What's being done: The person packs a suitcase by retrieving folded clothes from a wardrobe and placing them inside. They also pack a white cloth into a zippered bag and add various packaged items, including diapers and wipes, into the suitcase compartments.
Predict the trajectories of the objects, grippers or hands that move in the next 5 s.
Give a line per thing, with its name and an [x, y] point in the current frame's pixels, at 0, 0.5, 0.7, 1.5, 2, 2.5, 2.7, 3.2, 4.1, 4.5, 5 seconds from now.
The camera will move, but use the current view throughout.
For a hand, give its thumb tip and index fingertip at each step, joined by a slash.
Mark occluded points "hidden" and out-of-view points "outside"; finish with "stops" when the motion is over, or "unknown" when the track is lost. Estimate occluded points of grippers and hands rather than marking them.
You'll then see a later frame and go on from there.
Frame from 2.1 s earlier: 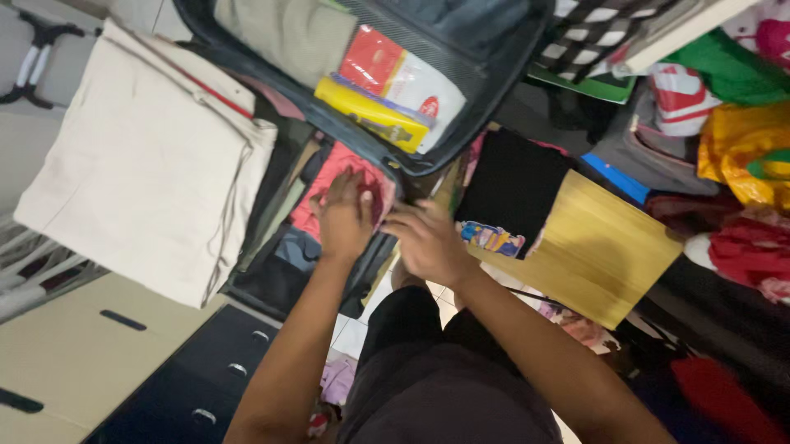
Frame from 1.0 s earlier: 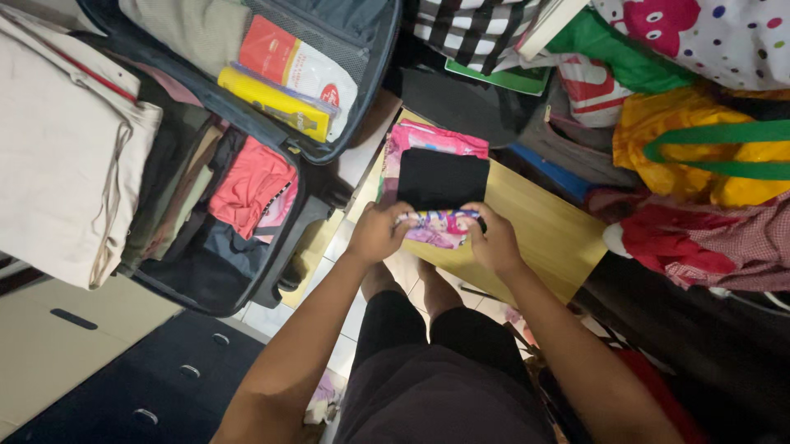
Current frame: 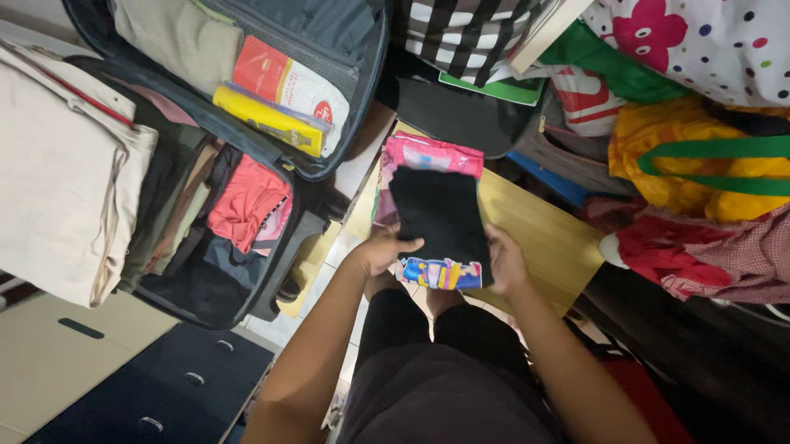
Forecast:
black printed shirt: [439, 224] [449, 182] [429, 212] [435, 181] [433, 193] [218, 219] [228, 229] [247, 199] stops
pink printed shirt: [430, 158] [430, 158] [430, 158] [430, 158] [430, 158] [430, 158] [430, 158] [430, 158] [453, 192] [431, 198] [416, 203]
left hand: [421, 243]/[425, 225] [402, 212]/[408, 194] [398, 236]/[409, 221] [414, 181]/[384, 172] [411, 206]/[406, 182] [215, 233]/[201, 231] [232, 233]/[210, 237] [251, 246]/[216, 204] [349, 247]/[354, 233] [381, 241]/[391, 226] [373, 234]/[384, 218]
right hand: [488, 227]/[468, 224] [467, 216]/[475, 197] [447, 240]/[460, 208] [461, 194]/[484, 186] [460, 192]/[449, 181] [237, 217]/[217, 174] [228, 198]/[212, 175] [274, 233]/[269, 193] [408, 234]/[411, 217] [433, 252]/[432, 242] [445, 237]/[440, 222]

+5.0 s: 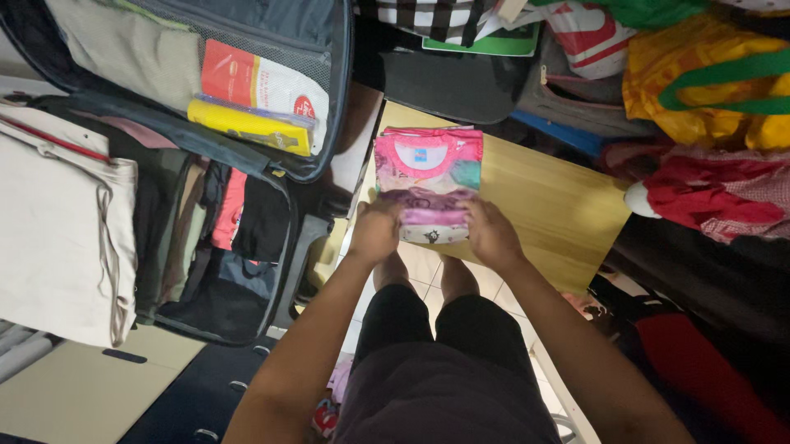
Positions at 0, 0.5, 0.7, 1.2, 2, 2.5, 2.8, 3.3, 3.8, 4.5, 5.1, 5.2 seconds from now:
pink printed shirt: [428, 179] [432, 173] [433, 174] [434, 168] [437, 162] [435, 163] [410, 178] [245, 233] [256, 222] [259, 196] [249, 223] [249, 223]
white cartoon-patterned garment: [433, 234] [433, 234] [433, 234] [433, 234] [433, 234] [433, 234] [433, 234] [433, 234] [433, 234] [433, 234] [422, 192] [432, 190]
left hand: [394, 227]/[402, 208] [416, 200]/[419, 176] [411, 206]/[415, 185] [407, 194]/[405, 180] [435, 189]/[430, 199] [433, 172]/[429, 168] [401, 208]/[392, 190] [228, 257]/[229, 254] [273, 255]/[270, 263] [284, 246]/[251, 208] [345, 239]/[352, 229] [383, 239]/[391, 224]
right hand: [469, 220]/[462, 205] [455, 218]/[457, 191] [460, 205]/[454, 189] [466, 195]/[458, 175] [474, 178]/[503, 174] [485, 172]/[499, 169] [435, 194]/[434, 190] [265, 225]/[248, 188] [258, 254]/[238, 210] [274, 252]/[248, 195] [430, 200]/[448, 172] [463, 206]/[488, 192]

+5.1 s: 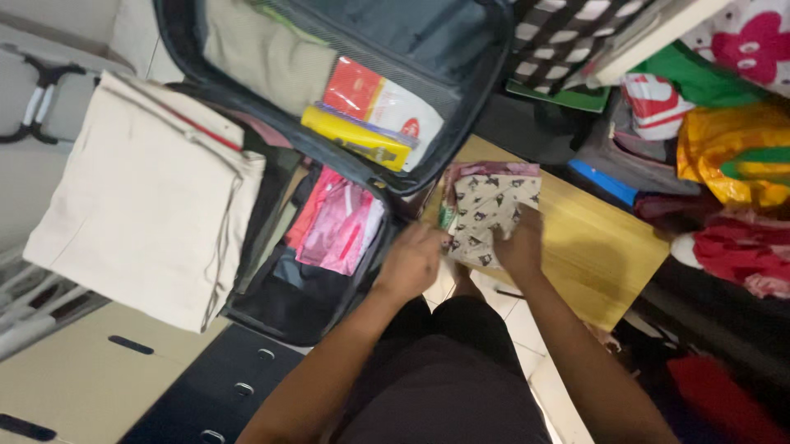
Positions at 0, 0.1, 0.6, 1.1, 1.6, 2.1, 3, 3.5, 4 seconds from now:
white cartoon-patterned garment: [491, 218] [500, 217] [489, 215] [516, 232] [478, 261] [397, 253] [302, 258] [301, 222] [308, 216]
left hand: [435, 249]/[442, 241] [459, 255]/[466, 242] [496, 226]/[482, 214] [507, 273]/[507, 240] [448, 256]/[452, 237] [372, 259]/[366, 242] [300, 245]/[310, 230] [308, 236]/[303, 232] [322, 251]/[299, 231]
right hand: [496, 226]/[518, 203] [517, 237]/[542, 227] [498, 254]/[503, 234] [546, 231]/[511, 233] [508, 260]/[488, 228] [424, 235]/[412, 215] [333, 271]/[335, 228] [326, 197]/[300, 180] [338, 237]/[309, 205]

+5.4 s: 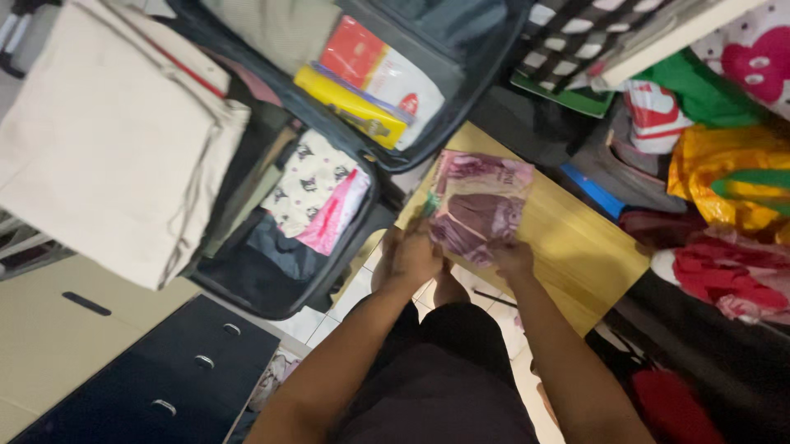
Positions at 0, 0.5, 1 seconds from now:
mauve printed garment: [479, 206] [472, 225] [471, 235]
left hand: [439, 244]/[428, 216] [442, 239]/[432, 227] [441, 252]/[416, 236]
right hand: [490, 245]/[496, 246] [487, 264]/[485, 268] [505, 260]/[497, 261]

